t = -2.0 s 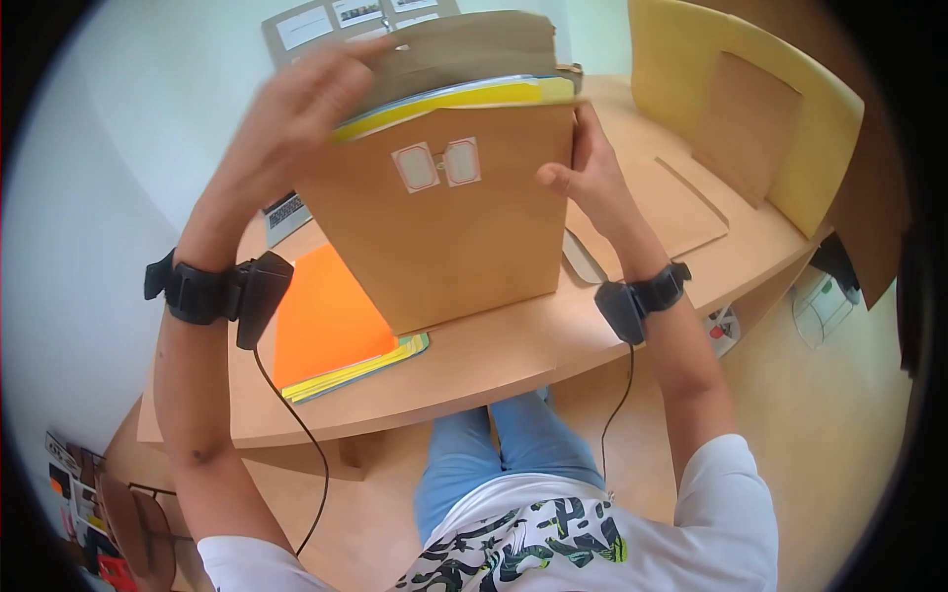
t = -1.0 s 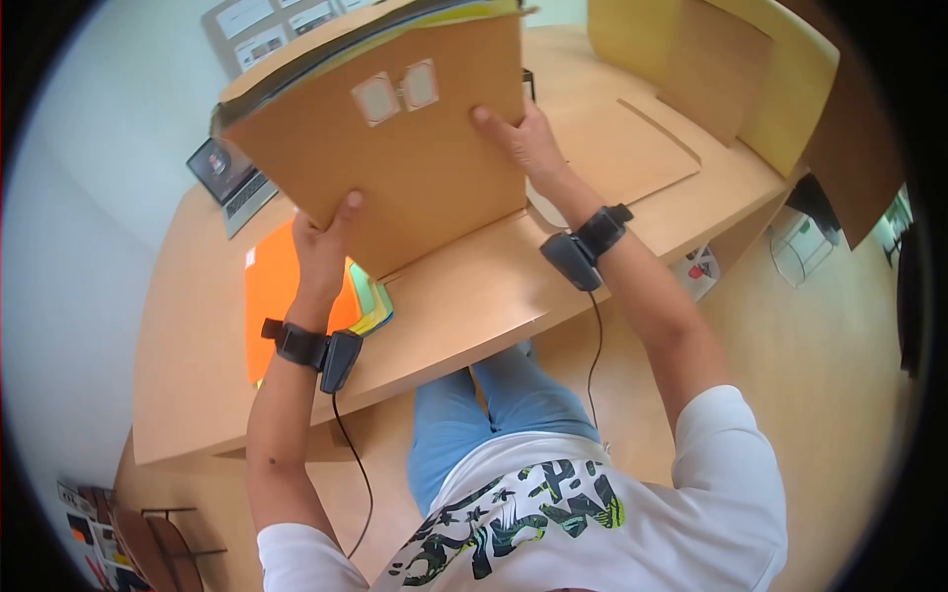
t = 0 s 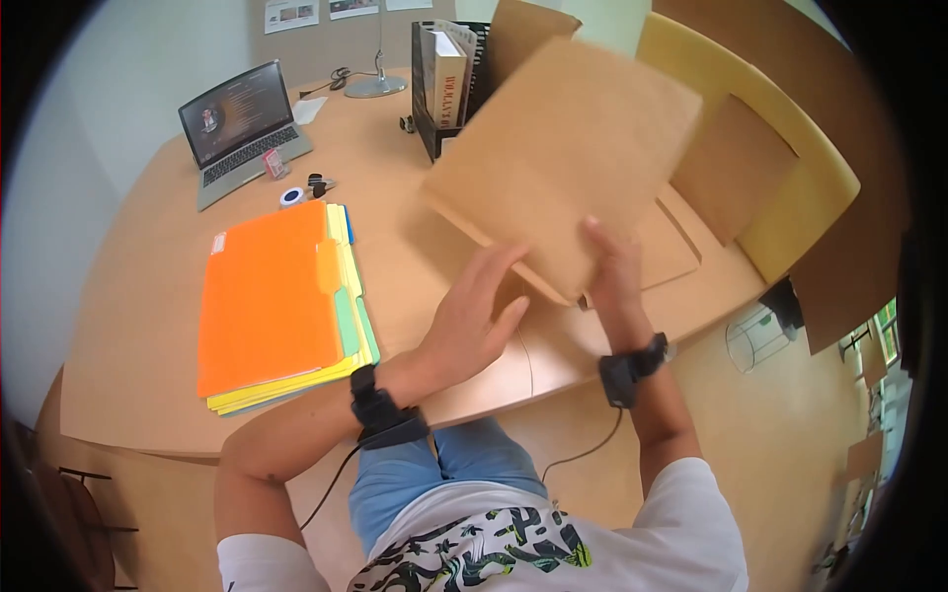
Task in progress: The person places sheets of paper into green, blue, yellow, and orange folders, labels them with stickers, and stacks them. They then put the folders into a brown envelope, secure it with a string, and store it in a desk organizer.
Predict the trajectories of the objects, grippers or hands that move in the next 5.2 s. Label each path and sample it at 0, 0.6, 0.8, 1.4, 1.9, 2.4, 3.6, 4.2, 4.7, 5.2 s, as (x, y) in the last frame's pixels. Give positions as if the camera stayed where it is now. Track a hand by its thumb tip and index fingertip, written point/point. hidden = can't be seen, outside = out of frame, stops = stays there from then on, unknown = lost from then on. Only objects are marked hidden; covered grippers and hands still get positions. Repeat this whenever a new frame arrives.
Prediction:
brown paper envelope: (563, 166) (524, 55) (507, 49) (498, 52) (482, 66) (461, 56) stops
brown paper envelope: (664, 252) (664, 252) (664, 252) (664, 252) (664, 252) (664, 252) (541, 281) (538, 268) stops
stack of colored folders with orange cover: (279, 303) (279, 303) (279, 303) (279, 303) (279, 303) (279, 303) (279, 303) (270, 304) (290, 308) (252, 223)
left hand: (517, 304)/(520, 249) (467, 314)/(467, 286) (467, 315)/(467, 289) (470, 318)/(472, 292) (469, 323)/(473, 295) (473, 322)/(476, 302) (444, 360)/(447, 331) (196, 312)/(206, 315) (216, 324)/(221, 300) (186, 288)/(186, 256)
right hand: (588, 217)/(591, 198) (532, 62)/(537, 52) (505, 60)/(511, 52) (483, 93)/(491, 85) (471, 111)/(495, 96) (495, 266)/(496, 241) (482, 298)/(473, 263) (342, 272)/(347, 278) (347, 286)/(352, 279) (333, 245)/(342, 202)

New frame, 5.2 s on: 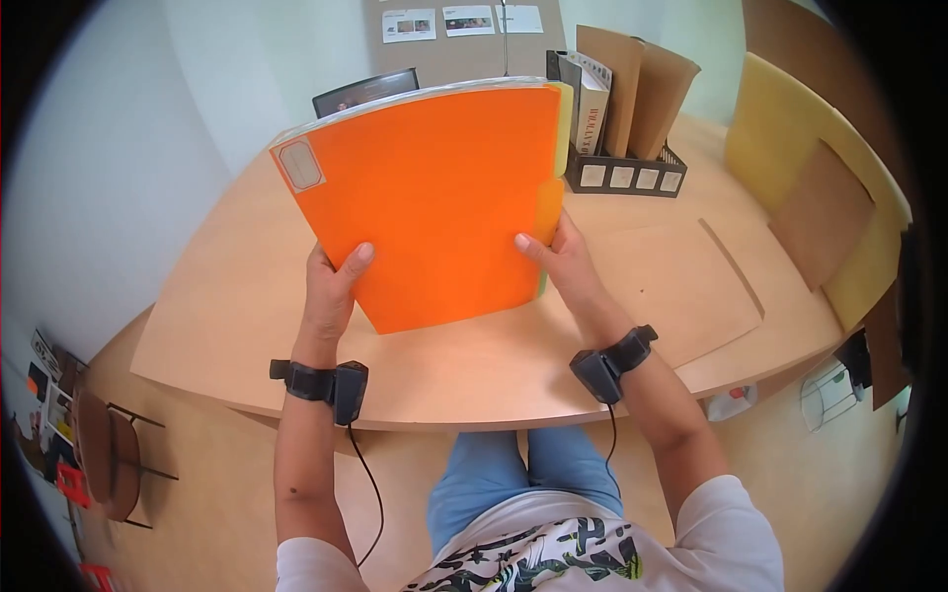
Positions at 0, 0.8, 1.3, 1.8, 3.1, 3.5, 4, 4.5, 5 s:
brown paper envelope: (674, 289) (674, 289) (674, 289) (678, 291) (668, 293) (674, 303) (679, 315) (682, 320) (690, 335)
stack of colored folders with orange cover: (432, 204) (434, 234) (494, 307) (440, 284) (503, 346) (508, 346) (515, 372) (552, 351) (555, 365)
left hand: (370, 245)/(365, 218) (366, 285)/(377, 264) (375, 318)/(396, 305) (347, 329)/(366, 317) (422, 314)/(431, 315) (422, 318)/(424, 314) (447, 342)/(457, 343) (519, 319)/(528, 322) (500, 342)/(504, 329)
right hand: (521, 233)/(523, 201) (507, 280)/(497, 246) (590, 282)/(574, 264) (598, 300)/(604, 263) (611, 302)/(592, 277) (614, 308)/(592, 281) (623, 331)/(606, 297) (621, 329)/(605, 293) (609, 288)/(603, 258)

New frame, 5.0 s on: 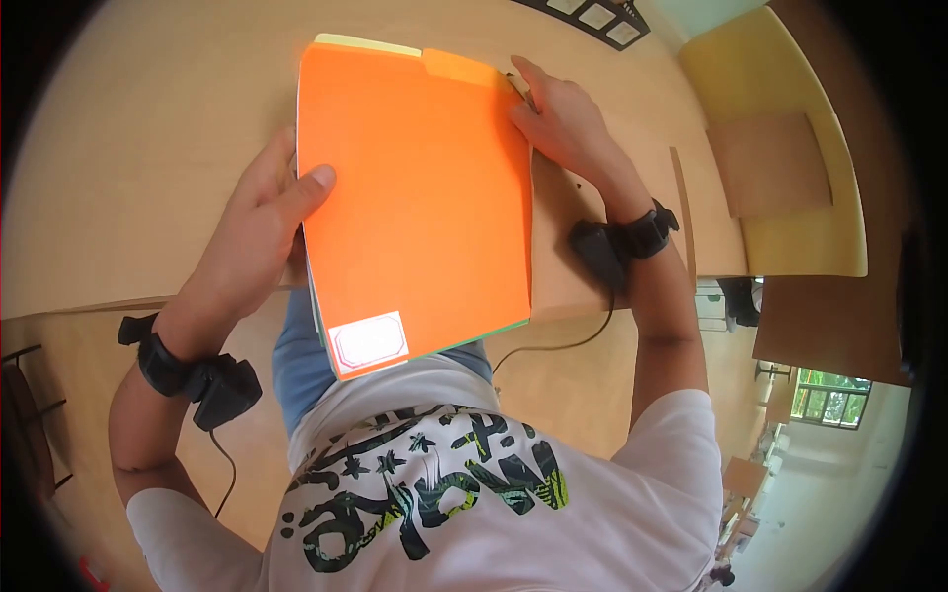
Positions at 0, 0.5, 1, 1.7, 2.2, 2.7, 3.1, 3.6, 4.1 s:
brown paper envelope: (622, 207) (599, 202) (594, 188) (594, 207) (604, 198) (567, 166) (556, 162) (547, 171) (511, 120)
stack of colored folders with orange cover: (419, 200) (413, 207) (414, 205) (455, 200) (516, 198) (501, 131) (489, 82) hidden hidden
left hand: (326, 159)/(339, 138) (335, 177)/(344, 144) (345, 184)/(353, 161) (411, 161)/(425, 149) (500, 146)/(488, 165) (498, 122)/(479, 119) (482, 128)/(461, 69) (441, 109)/(448, 62) (410, 0)/outside
right hand: (525, 107)/(523, 67) (523, 81)/(515, 49) (511, 84)/(519, 63) (524, 130)/(499, 67) (530, 113)/(509, 60) (507, 78)/(476, 28) (499, 61)/(475, 17) (489, 86)/(470, 45) (541, 64)/(543, 45)

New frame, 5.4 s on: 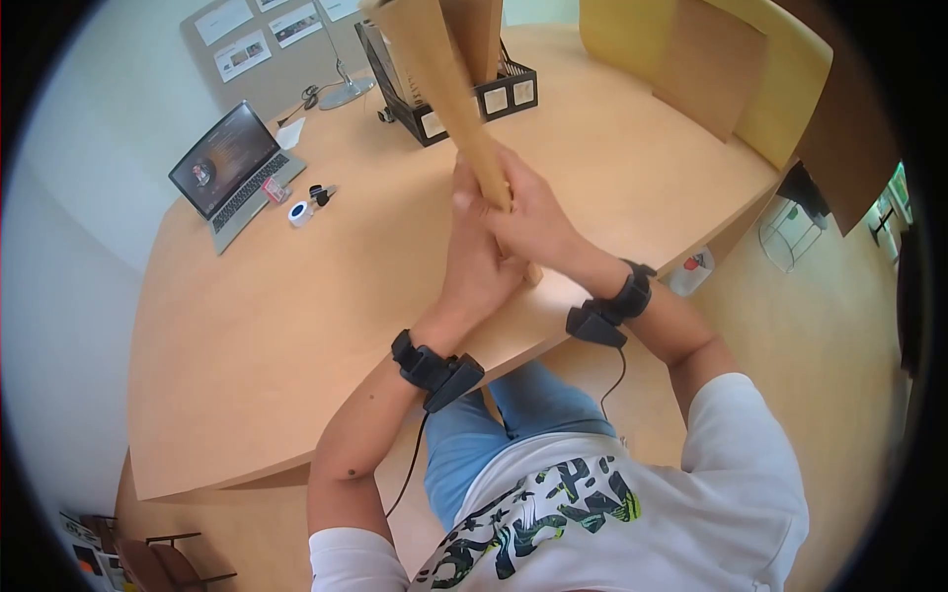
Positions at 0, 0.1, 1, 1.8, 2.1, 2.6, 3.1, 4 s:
brown paper envelope: (452, 104) (477, 97) (525, 34) (466, 7) (469, 9) (468, 17) (453, 19) (468, 34)
left hand: (531, 231)/(493, 168) (531, 226)/(488, 153) (361, 211)/(369, 199) (426, 127)/(421, 100) stops
right hand: (463, 197)/(472, 148) (483, 158)/(478, 144) (562, 68)/(560, 67) (459, 7)/(463, 5) (451, 26)/(455, 25) (451, 43)/(454, 37) (451, 43)/(453, 42) (471, 63)/(485, 67)

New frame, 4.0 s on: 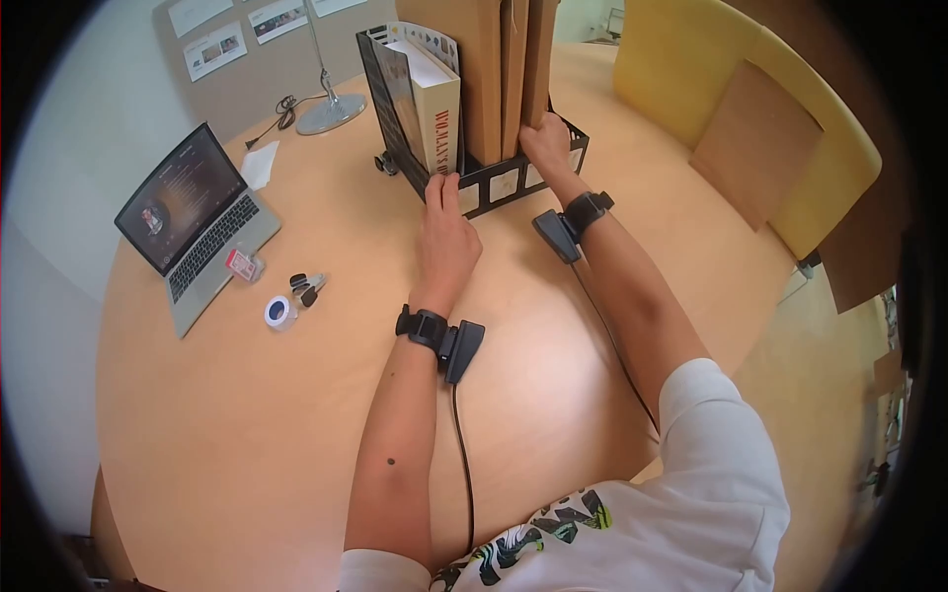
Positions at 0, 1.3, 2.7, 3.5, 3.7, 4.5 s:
brown paper envelope: (541, 62) (492, 492) (465, 467) (443, 497) (449, 492) (434, 479)
left hand: (460, 220)/(454, 180) (398, 441)/(400, 420) (403, 426)/(409, 409) (406, 431)/(410, 416) (405, 452)/(404, 444) (369, 431)/(384, 421)
right hand: (514, 116)/(526, 122) (525, 482)/(521, 444) (451, 380)/(454, 394) (404, 444)/(407, 442) (423, 401)/(418, 394) (434, 415)/(447, 410)

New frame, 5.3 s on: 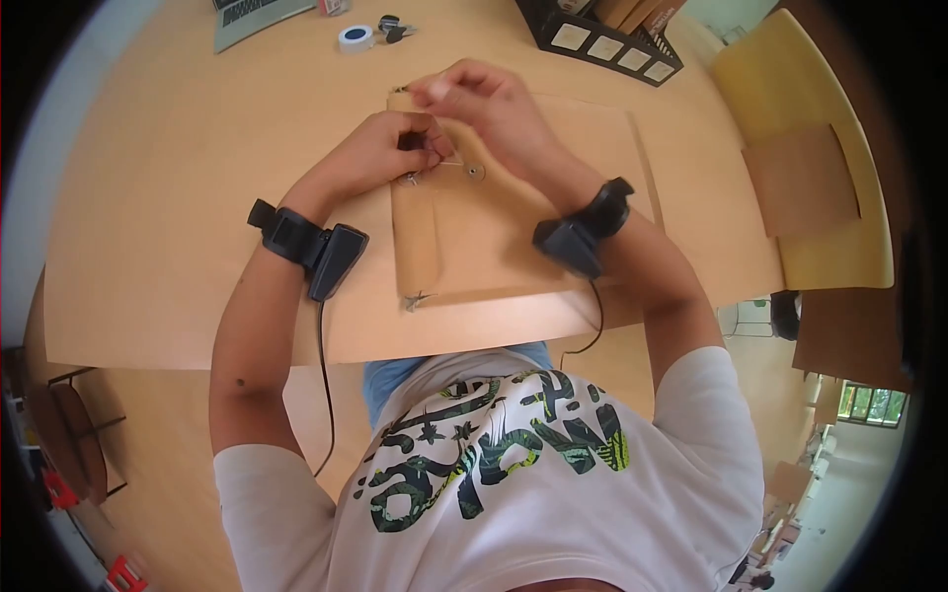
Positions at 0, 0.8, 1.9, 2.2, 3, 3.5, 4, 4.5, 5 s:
brown paper envelope: (518, 204) (520, 198) (513, 194) (511, 198) (519, 194) (486, 196) (460, 204) (542, 192) (549, 204)
green folder bundle: hidden hidden hidden hidden hidden (406, 184) (401, 187) (440, 106) hidden
left hand: (437, 161)/(441, 154) (432, 176)/(437, 161) (431, 160)/(430, 154) (431, 148)/(427, 144) (373, 128)/(387, 124) (387, 126)/(395, 123) (397, 136)/(406, 146) (464, 161)/(469, 143) (493, 175)/(498, 163)
right hand: (436, 88)/(431, 95) (553, 96)/(552, 109) (576, 128)/(583, 135) (482, 50)/(481, 36) (417, 200)/(395, 197) (456, 173)/(445, 178) (436, 176)/(427, 183) (611, 100)/(609, 72) (656, 181)/(660, 186)

